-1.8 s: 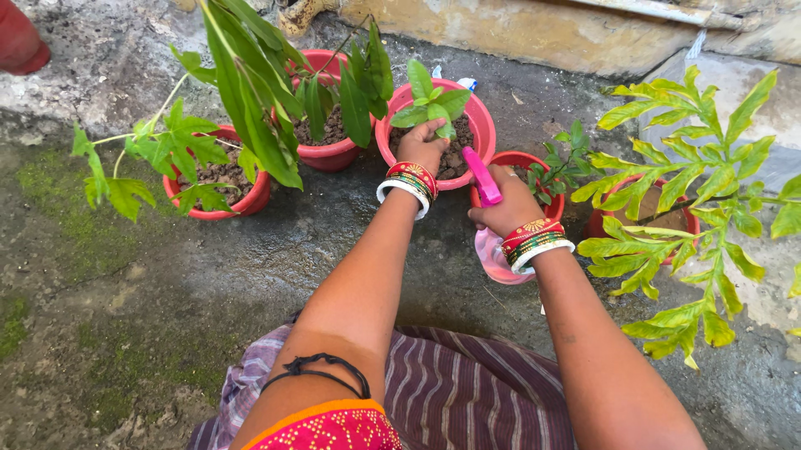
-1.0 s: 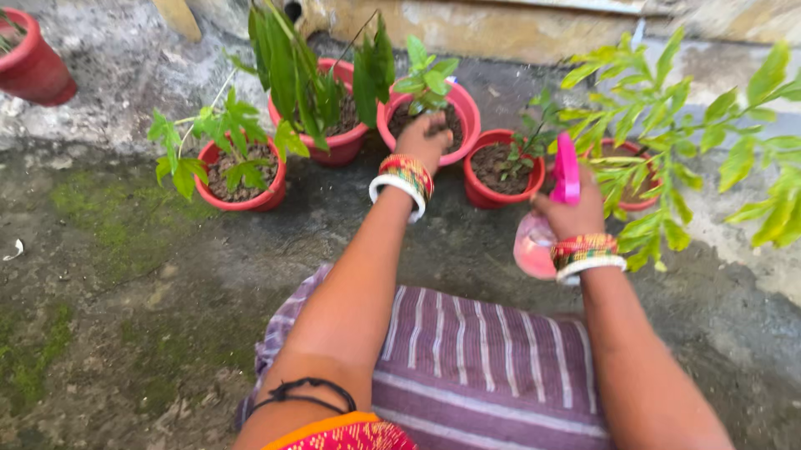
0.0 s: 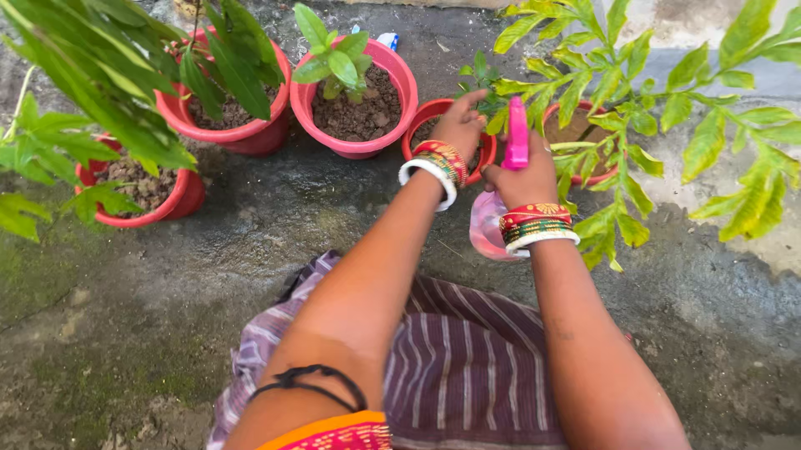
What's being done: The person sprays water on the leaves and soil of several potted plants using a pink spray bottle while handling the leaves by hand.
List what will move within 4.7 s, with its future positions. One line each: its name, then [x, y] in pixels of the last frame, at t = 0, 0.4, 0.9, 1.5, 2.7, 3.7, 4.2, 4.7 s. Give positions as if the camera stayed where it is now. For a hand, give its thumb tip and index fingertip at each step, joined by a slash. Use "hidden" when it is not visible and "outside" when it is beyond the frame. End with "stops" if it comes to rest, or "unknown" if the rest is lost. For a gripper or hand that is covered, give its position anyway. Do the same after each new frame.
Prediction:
pink spray bottle: [516, 156] [499, 169] [489, 166] [482, 172] [489, 169] [486, 168] [485, 171] [509, 155]
left hand: [482, 120]/[482, 95] [471, 106]/[470, 101] [459, 105]/[455, 89] [451, 110]/[461, 90] [469, 118]/[462, 110] [456, 99]/[466, 96] [450, 101]/[458, 94] [454, 115]/[460, 112]
right hand: [489, 173]/[506, 146] [474, 183]/[493, 154] [469, 183]/[486, 147] [465, 192]/[475, 167] [469, 188]/[481, 163] [469, 189]/[482, 164] [471, 191]/[481, 169] [486, 170]/[501, 143]

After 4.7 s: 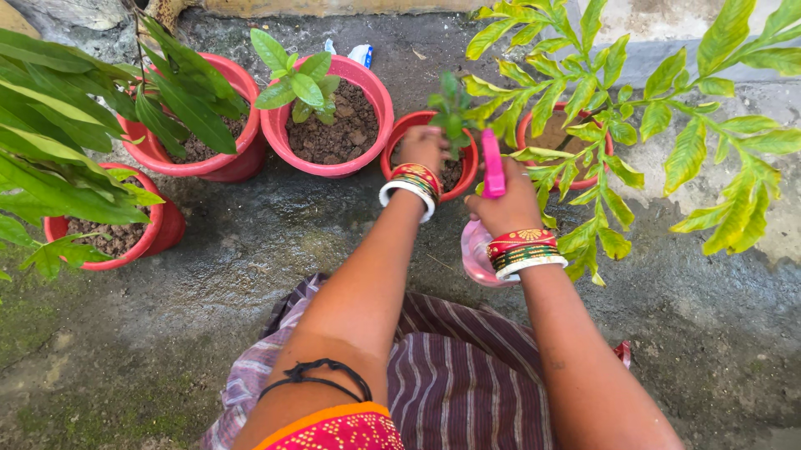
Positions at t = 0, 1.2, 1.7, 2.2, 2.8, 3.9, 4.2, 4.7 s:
pink spray bottle: [494, 185] [506, 182] [511, 184] [511, 185] [494, 197] [484, 201] stops
left hand: [434, 133]/[440, 129] [472, 125]/[481, 130] [460, 117]/[468, 119] [462, 105]/[485, 111] [437, 135]/[433, 123] [432, 138]/[427, 113] [428, 130]/[413, 114] [430, 122]/[430, 121]
right hand: [471, 202]/[486, 171] [483, 197]/[495, 165] [484, 198]/[501, 163] [484, 199]/[500, 168] [474, 217]/[486, 182] [465, 225]/[474, 192] stops

